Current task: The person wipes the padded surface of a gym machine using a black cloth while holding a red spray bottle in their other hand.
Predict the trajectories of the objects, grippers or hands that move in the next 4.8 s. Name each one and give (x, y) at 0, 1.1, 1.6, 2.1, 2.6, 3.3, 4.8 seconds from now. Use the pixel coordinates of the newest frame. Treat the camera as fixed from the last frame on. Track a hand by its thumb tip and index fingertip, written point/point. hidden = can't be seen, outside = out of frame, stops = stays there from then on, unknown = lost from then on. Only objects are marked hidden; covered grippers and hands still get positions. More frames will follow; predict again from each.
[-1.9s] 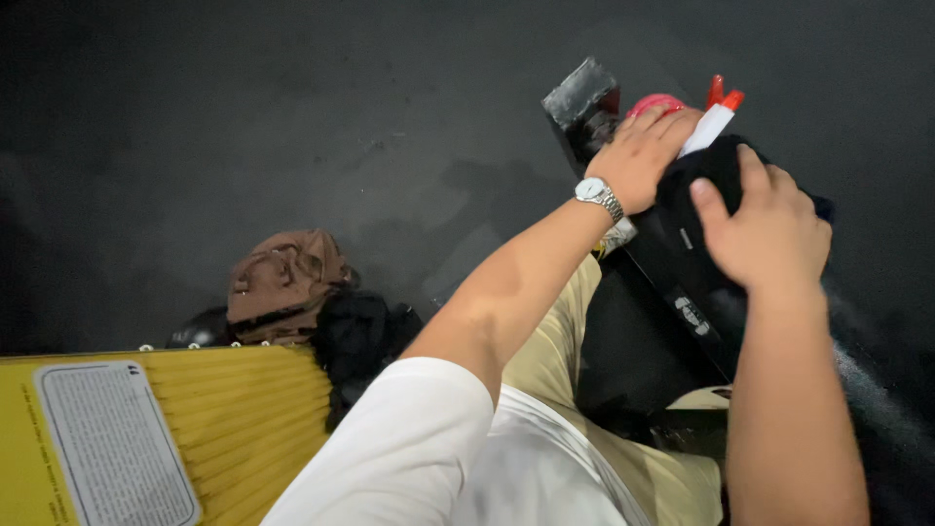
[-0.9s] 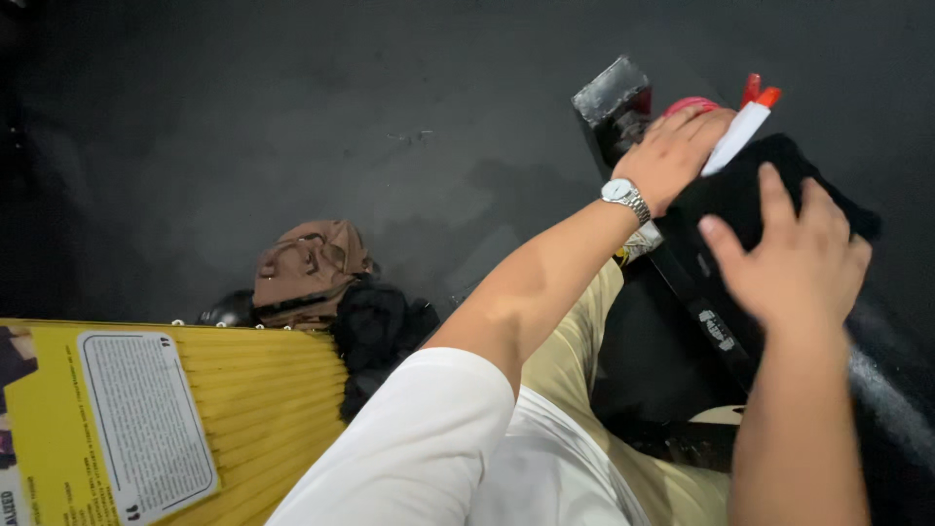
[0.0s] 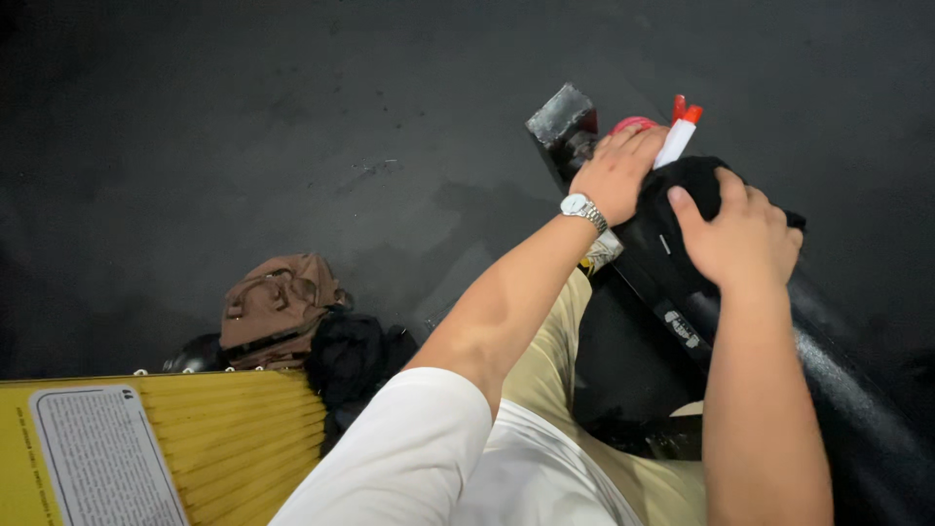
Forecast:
black cloth: (709, 216) (718, 223) (719, 232) (718, 233) (712, 228) (715, 225) (708, 220)
left hand: (657, 176)/(681, 131) (674, 169)/(684, 132) (685, 170)/(684, 132) (673, 176)/(681, 137) (667, 178)/(683, 133) (659, 175)/(684, 138) (669, 172)/(682, 138)
right hand: (678, 201)/(722, 181) (662, 249)/(720, 203) (645, 255)/(711, 208) (659, 250)/(724, 205) (669, 242)/(726, 201) (681, 226)/(730, 193) (661, 227)/(722, 188)

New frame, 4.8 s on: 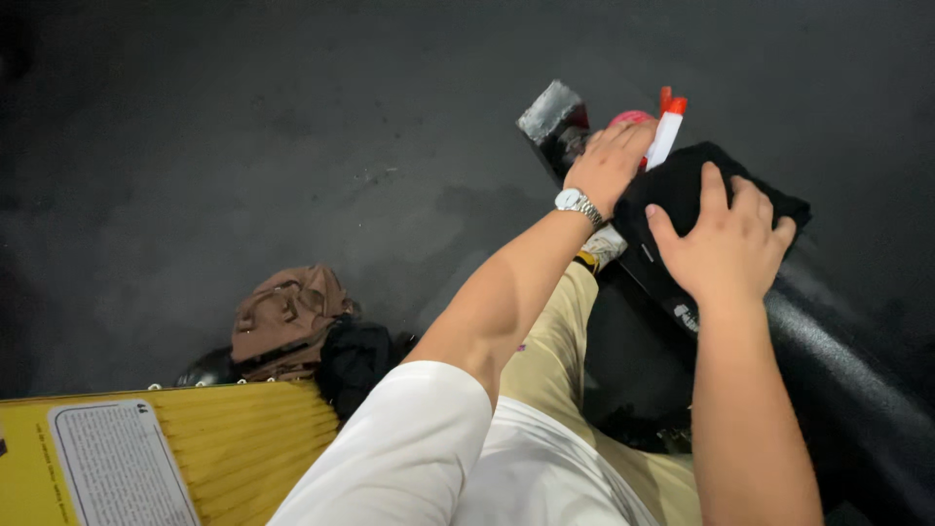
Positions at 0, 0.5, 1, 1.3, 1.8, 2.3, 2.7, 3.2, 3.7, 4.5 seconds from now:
black cloth: (704, 209) (708, 204) (705, 207) (709, 228) (708, 218) (707, 215) (705, 215) (704, 214) (717, 228) (719, 231)
left hand: (663, 163)/(674, 129) (667, 167)/(676, 125) (668, 173)/(674, 129) (669, 167)/(675, 130) (672, 159)/(681, 119) (662, 155)/(676, 124) (668, 154)/(675, 121) (671, 146)/(680, 119) (688, 159)/(675, 123) (688, 159)/(675, 122)
right hand: (657, 218)/(716, 176) (662, 219)/(715, 178) (660, 219)/(710, 178) (648, 244)/(705, 202) (639, 244)/(702, 195) (638, 246)/(695, 189) (632, 255)/(692, 195) (638, 250)/(696, 188) (642, 263)/(709, 210) (664, 205)/(730, 178)

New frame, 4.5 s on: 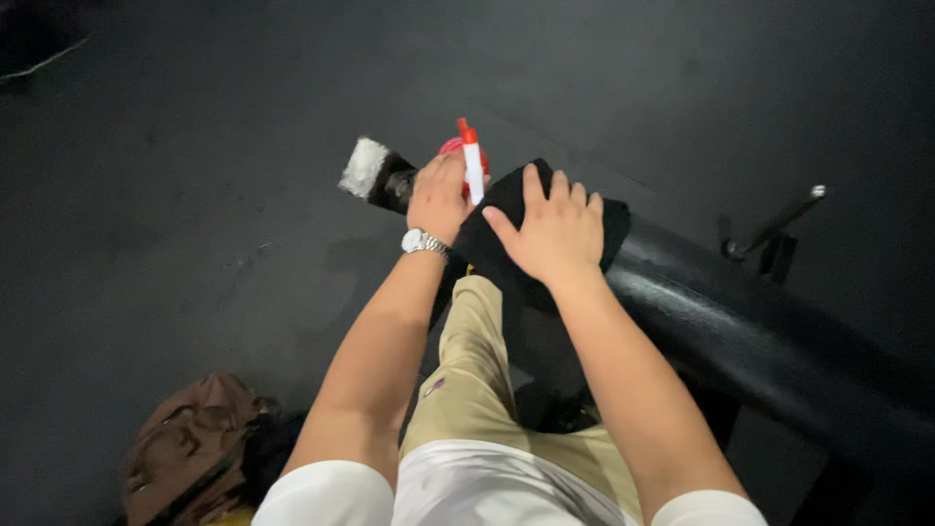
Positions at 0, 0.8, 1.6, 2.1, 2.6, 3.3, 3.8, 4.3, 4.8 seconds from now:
black cloth: (542, 231) (541, 227) (533, 229) (531, 227) (531, 230) (551, 253) (567, 262) (556, 236) (556, 235)
right hand: (490, 224)/(535, 184) (496, 217)/(521, 182) (487, 234)/(510, 185) (483, 224)/(506, 183) (481, 237)/(513, 187) (505, 274)/(517, 227) (499, 256)/(532, 227) (499, 209)/(533, 201) (499, 244)/(531, 224)

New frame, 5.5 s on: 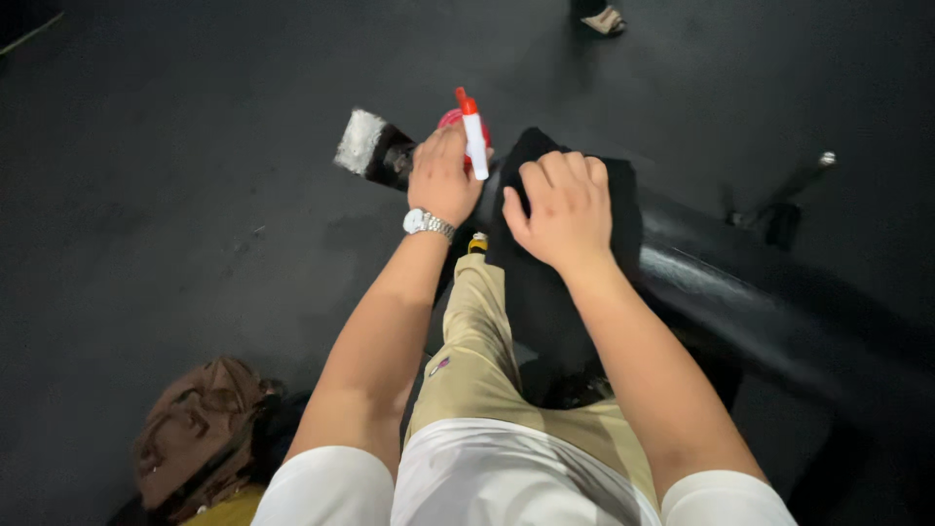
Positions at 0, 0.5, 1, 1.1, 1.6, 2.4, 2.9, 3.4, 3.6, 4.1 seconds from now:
black cloth: (564, 206) (561, 203) (562, 203) (561, 208) (545, 204) (537, 205) (556, 216) (544, 208) (543, 202) (537, 213)
right hand: (512, 197)/(531, 185) (515, 174)/(540, 153) (512, 176)/(534, 152) (508, 186)/(528, 151) (491, 178)/(506, 146) (483, 181)/(497, 148) (502, 207)/(513, 164) (488, 215)/(508, 169) (497, 175)/(514, 143) (489, 214)/(500, 170)

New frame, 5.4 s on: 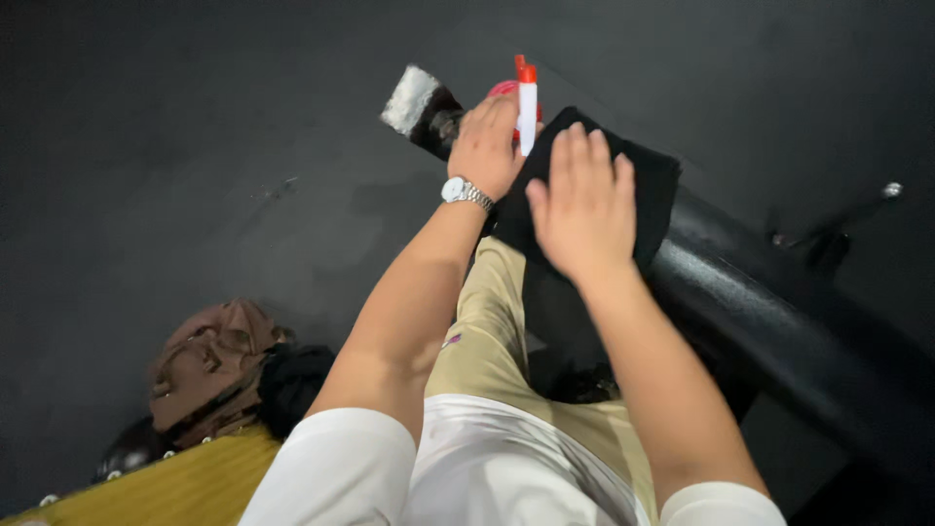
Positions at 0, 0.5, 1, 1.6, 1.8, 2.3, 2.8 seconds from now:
right hand: (537, 193)/(566, 144) (516, 220)/(545, 168) (519, 220)/(546, 174) (535, 192)/(573, 149) (525, 194)/(558, 150) (508, 215)/(543, 169) (510, 221)/(542, 167)

